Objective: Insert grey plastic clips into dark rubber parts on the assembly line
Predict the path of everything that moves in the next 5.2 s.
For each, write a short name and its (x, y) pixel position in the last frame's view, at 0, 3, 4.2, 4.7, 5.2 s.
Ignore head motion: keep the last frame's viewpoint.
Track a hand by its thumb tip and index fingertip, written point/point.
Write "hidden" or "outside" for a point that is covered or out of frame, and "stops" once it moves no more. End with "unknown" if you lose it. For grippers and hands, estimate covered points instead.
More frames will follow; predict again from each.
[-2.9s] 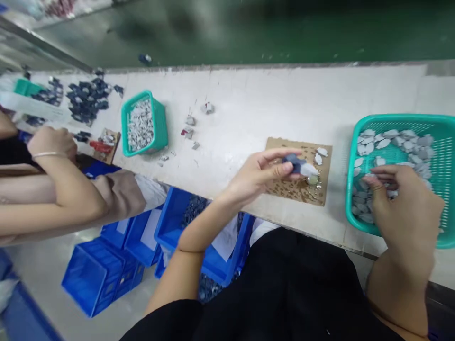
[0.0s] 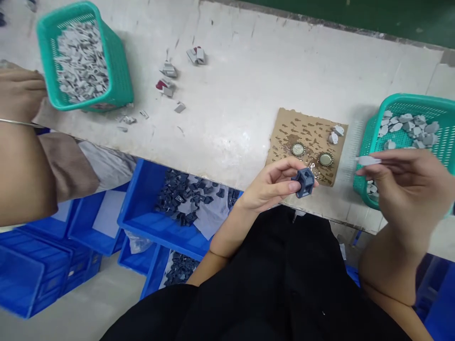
dark rubber part: (304, 182) (300, 186) (355, 33) outside outside
grey plastic clip: (368, 161) (319, 190) (381, 26) outside outside
left hand: (303, 187)/(303, 178) (308, 204)/(301, 183) (327, 52)/(318, 45) outside/(323, 2) (212, 162)/(204, 149)
right hand: (368, 159)/(370, 154) (310, 187)/(310, 184) (358, 163)/(352, 158) (373, 153)/(361, 155) (449, 136)/(419, 134)

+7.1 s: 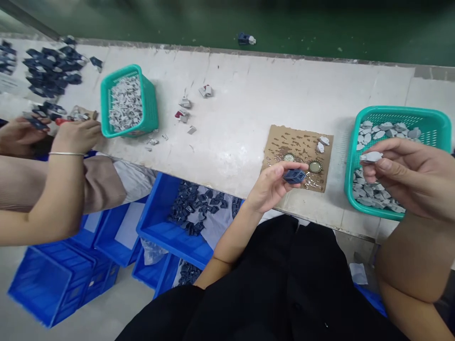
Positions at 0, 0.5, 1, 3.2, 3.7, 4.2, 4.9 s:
dark rubber part: (294, 176) (281, 166) (269, 158) (296, 173) (294, 172) (291, 151) (325, 33)
grey plastic clip: (372, 156) (324, 162) (314, 164) (321, 179) (313, 175) (307, 146) (339, 31)
left hand: (287, 169)/(298, 168) (283, 167)/(292, 158) (273, 156)/(287, 152) (300, 176)/(297, 173) (302, 182)/(299, 175) (296, 159)/(290, 152) (321, 40)/(312, 33)
right hand: (372, 161)/(366, 156) (329, 159)/(328, 162) (324, 160)/(318, 166) (316, 167)/(313, 180) (314, 173)/(306, 174) (365, 149)/(365, 141) (358, 161)/(346, 156)

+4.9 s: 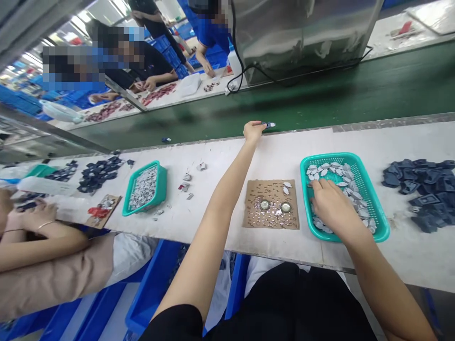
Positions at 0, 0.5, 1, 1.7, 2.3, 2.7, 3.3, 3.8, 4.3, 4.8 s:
dark rubber part: (267, 125) (254, 132) (254, 132) (254, 132) (254, 132) (254, 132) (254, 132) (254, 132) hidden hidden
grey plastic clip: (272, 124) (260, 132) (260, 132) (260, 132) (260, 132) (260, 132) (260, 132) (260, 132) hidden hidden
dark rubber part: hidden hidden hidden hidden hidden (199, 278) (257, 221) (262, 219) (261, 222) (252, 220)
grey plastic clip: hidden hidden hidden (311, 193) (315, 203) (313, 200) (298, 202) (293, 204) (289, 204) (283, 202)
left hand: (269, 125)/(264, 122) (254, 141)/(254, 136) (181, 259)/(173, 262) (193, 275)/(188, 278) (192, 278)/(185, 283) (201, 285)/(199, 269) (262, 234)/(258, 213) (268, 228)/(267, 207) (269, 231)/(262, 217) (244, 223)/(259, 212)
right hand: (319, 195)/(311, 192) (318, 195)/(314, 184) (316, 192)/(316, 190) (305, 200)/(301, 190) (309, 207)/(304, 199) (302, 209)/(313, 197) (296, 204)/(299, 198) (290, 207)/(292, 198) (286, 203)/(289, 203) (282, 199)/(284, 201)

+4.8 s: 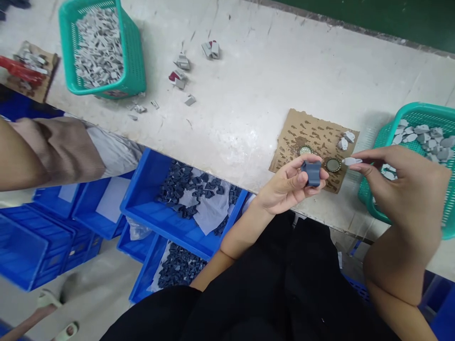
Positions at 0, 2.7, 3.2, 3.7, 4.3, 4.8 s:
dark rubber part: (311, 173) (320, 184) (322, 188) (310, 182) (317, 206) hidden
grey plastic clip: (352, 161) hidden hidden (328, 186) (333, 216) hidden
left hand: (308, 176)/(318, 164) (319, 190)/(312, 179) (320, 194)/(315, 181) (318, 190)/(310, 180) (314, 224)/(300, 195) (341, 133)/(319, 125)

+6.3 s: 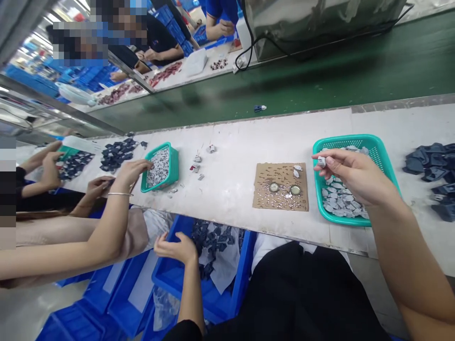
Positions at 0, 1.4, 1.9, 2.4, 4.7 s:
dark rubber part: hidden (225, 225) (272, 191) (263, 196) (269, 207)
grey plastic clip: (321, 162) (319, 169) (314, 173) (294, 186) (290, 207)
left hand: (185, 229)/(174, 232) (231, 232)/(227, 218) (270, 197)/(272, 180) (258, 199)/(268, 189) (268, 213)/(272, 206)
right hand: (318, 157)/(312, 160) (315, 170)/(322, 165) (307, 174)/(320, 170) (294, 182)/(293, 184) (288, 204)/(289, 204)

